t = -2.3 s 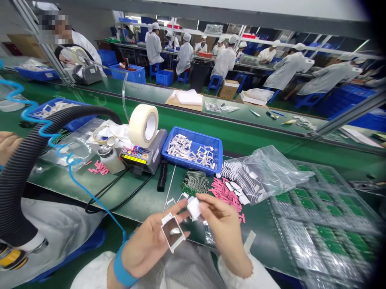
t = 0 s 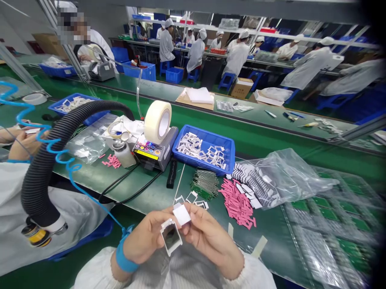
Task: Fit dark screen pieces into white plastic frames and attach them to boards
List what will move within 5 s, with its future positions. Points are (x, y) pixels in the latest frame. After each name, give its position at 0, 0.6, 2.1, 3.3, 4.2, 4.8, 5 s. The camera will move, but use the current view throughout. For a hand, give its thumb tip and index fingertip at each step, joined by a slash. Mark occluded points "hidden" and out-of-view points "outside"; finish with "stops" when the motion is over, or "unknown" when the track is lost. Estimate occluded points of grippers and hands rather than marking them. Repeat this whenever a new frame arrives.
white plastic frame with dark screen: (171, 237) (171, 212) (167, 216) (160, 217) (76, 234) (132, 203) (152, 204)
white backing sheet: (182, 215) (172, 210) (167, 214) (159, 217) hidden hidden hidden
pink connector strip: hidden hidden (169, 226) (164, 216) hidden hidden hidden
left hand: (164, 238)/(180, 228) (171, 215)/(174, 202) (160, 210)/(174, 208) (156, 224)/(166, 206) (69, 238)/(73, 225) (129, 204)/(132, 197) (150, 201)/(154, 197)
right hand: (189, 213)/(179, 213) (179, 217)/(172, 210) (183, 214)/(180, 222) (162, 216)/(166, 214) (152, 165)/(156, 172) (142, 186)/(149, 192) (151, 226)/(153, 233)

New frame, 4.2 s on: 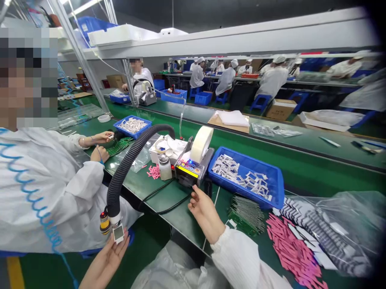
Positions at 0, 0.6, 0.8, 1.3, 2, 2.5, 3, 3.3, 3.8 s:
white plastic frame with dark screen: (119, 234) (172, 217) (198, 222) (216, 229) (197, 212) (217, 249) (210, 245) (212, 244) hidden
white backing sheet: hidden hidden hidden hidden hidden (217, 249) (210, 244) (212, 243) hidden
green circuit board: hidden hidden hidden hidden hidden hidden (256, 230) (259, 227) (227, 261)
left hand: (115, 235)/(117, 225) (170, 217)/(172, 211) (197, 218)/(200, 215) (213, 228)/(215, 219) (195, 219)/(202, 215) (209, 245)/(217, 237) (208, 238)/(211, 232) (211, 237)/(215, 232) (216, 242)/(230, 256)
right hand: (193, 183)/(194, 190) (193, 201)/(196, 209) (205, 242)/(206, 251) (225, 226)/(224, 234) (191, 254)/(194, 215) (226, 256)/(222, 253) (251, 225)/(257, 226) (261, 224)/(258, 226) (247, 261)/(235, 249)

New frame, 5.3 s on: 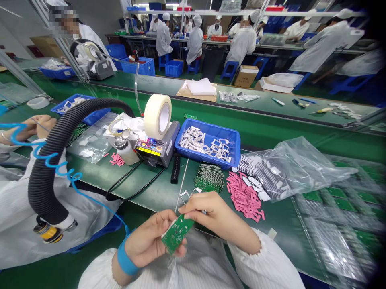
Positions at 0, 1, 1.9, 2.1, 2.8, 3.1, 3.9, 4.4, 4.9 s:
green circuit board: (177, 233) (244, 125) (261, 137) (261, 137) (261, 137) (261, 137) hidden hidden hidden
white plastic frame: (198, 192) (198, 192) (194, 190) (176, 206) (117, 221) (82, 230) (117, 255) (166, 255) (173, 259)
dark screen piece: hidden hidden hidden hidden hidden (101, 203) (139, 239) (180, 228) (182, 221)
left hand: (170, 221)/(177, 227) (163, 201)/(165, 198) (173, 206)/(179, 204) (172, 205)/(177, 195) (114, 223)/(116, 211) (81, 231)/(82, 218) (107, 247)/(130, 239) (161, 253)/(178, 244) (169, 284)/(187, 251)
right hand: (182, 214)/(177, 217) (244, 126)/(247, 129) (197, 194)/(197, 199) (183, 211)/(183, 215) (177, 179)/(176, 180) (106, 209)/(106, 206) (142, 227)/(130, 233) (188, 219)/(180, 221) (194, 213)/(188, 221)

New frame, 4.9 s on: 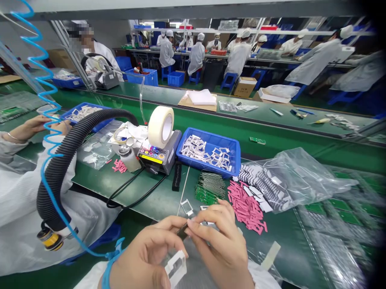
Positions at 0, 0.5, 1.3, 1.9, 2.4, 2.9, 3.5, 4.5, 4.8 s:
white plastic frame: (176, 268) (176, 272) (177, 256) (178, 262) (160, 223) (168, 238) (159, 253) (178, 271) (177, 267)
dark screen piece: (183, 230) (183, 231) (181, 220) (183, 225) (169, 211) (178, 223) (182, 236) (185, 236) (184, 233)
left hand: outside/(188, 261) outside/(187, 261) (174, 271)/(187, 247) (175, 280)/(189, 253) (154, 219)/(168, 216) (164, 234)/(177, 228) (153, 243)/(171, 245) outside/(190, 259) outside/(187, 256)
right hand: (196, 223)/(189, 230) (192, 221)/(190, 229) (188, 217)/(186, 222) (190, 217)/(190, 226) (194, 229)/(192, 235) (178, 232)/(176, 216) (186, 259)/(187, 225) (193, 221)/(193, 230) (191, 221)/(192, 229)

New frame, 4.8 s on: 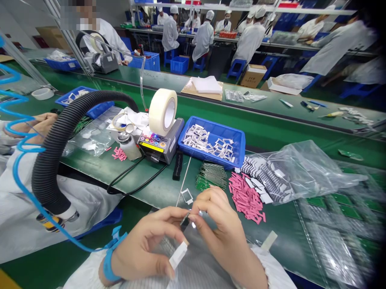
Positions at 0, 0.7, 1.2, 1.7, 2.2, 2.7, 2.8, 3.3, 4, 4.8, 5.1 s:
white plastic frame: (178, 255) (161, 230) (163, 228) (176, 232) (175, 217) (181, 229) (185, 227) (183, 214) (187, 218) (179, 220) (181, 214)
dark screen piece: (185, 222) (177, 211) (185, 217) (187, 216) (198, 201) (183, 228) (186, 230) (183, 214) (187, 218) (179, 220) (181, 214)
white backing sheet: hidden hidden hidden hidden hidden hidden hidden hidden (241, 192) (189, 204) (189, 203)
pink connector strip: hidden hidden hidden hidden hidden hidden hidden hidden (239, 194) (189, 211) (190, 209)
left hand: (175, 285)/(189, 245) (152, 226)/(171, 224) (157, 218)/(179, 217) (169, 224)/(188, 218) (168, 214)/(185, 205) (172, 226)/(191, 217) (176, 226)/(194, 220) (175, 208)/(186, 201) (178, 217)/(193, 206) (171, 218)/(186, 209) (176, 213)/(186, 201)
right hand: (193, 210)/(194, 219) (196, 214)/(195, 223) (194, 232)/(186, 201) (180, 227)/(177, 209) (199, 210)/(198, 196) (196, 249)/(187, 217) (198, 250)/(188, 218) (220, 223)/(214, 184) (243, 185)/(235, 189) (189, 200)/(183, 191) (189, 199)/(183, 195)

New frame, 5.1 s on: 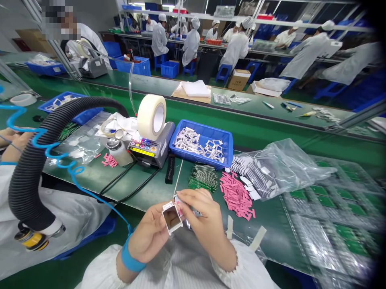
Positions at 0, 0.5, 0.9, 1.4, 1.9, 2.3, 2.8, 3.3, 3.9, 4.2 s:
white plastic frame: (172, 218) (180, 197) (183, 194) (162, 207) (171, 227) (173, 207) (177, 208) (180, 214) (179, 218) (170, 212)
dark screen piece: (172, 218) (180, 197) (183, 194) (162, 208) (171, 227) hidden hidden hidden hidden hidden
white backing sheet: (180, 206) (186, 193) (188, 189) (175, 200) (184, 208) (175, 205) (177, 206) (179, 212) (179, 218) (170, 211)
pink connector strip: (181, 211) (189, 197) hidden hidden hidden hidden hidden hidden hidden hidden
pink connector strip: hidden hidden hidden hidden hidden hidden hidden (224, 186) (183, 230) (173, 223)
left hand: (166, 217)/(177, 204) (175, 193)/(183, 190) (180, 191)/(183, 194) (154, 201)/(168, 198) (163, 227)/(180, 220) (172, 210)/(178, 197) (174, 203)/(178, 201) (174, 210)/(181, 205) (175, 214)/(184, 212) (168, 209)/(175, 206)
right hand: (180, 201)/(174, 198) (192, 190)/(190, 195) (208, 192)/(206, 197) (183, 213)/(183, 210) (188, 200)/(179, 204) (182, 210)/(177, 206) (187, 207)/(183, 201) (225, 186)/(225, 190) (198, 221)/(191, 226) (180, 216)/(176, 224)

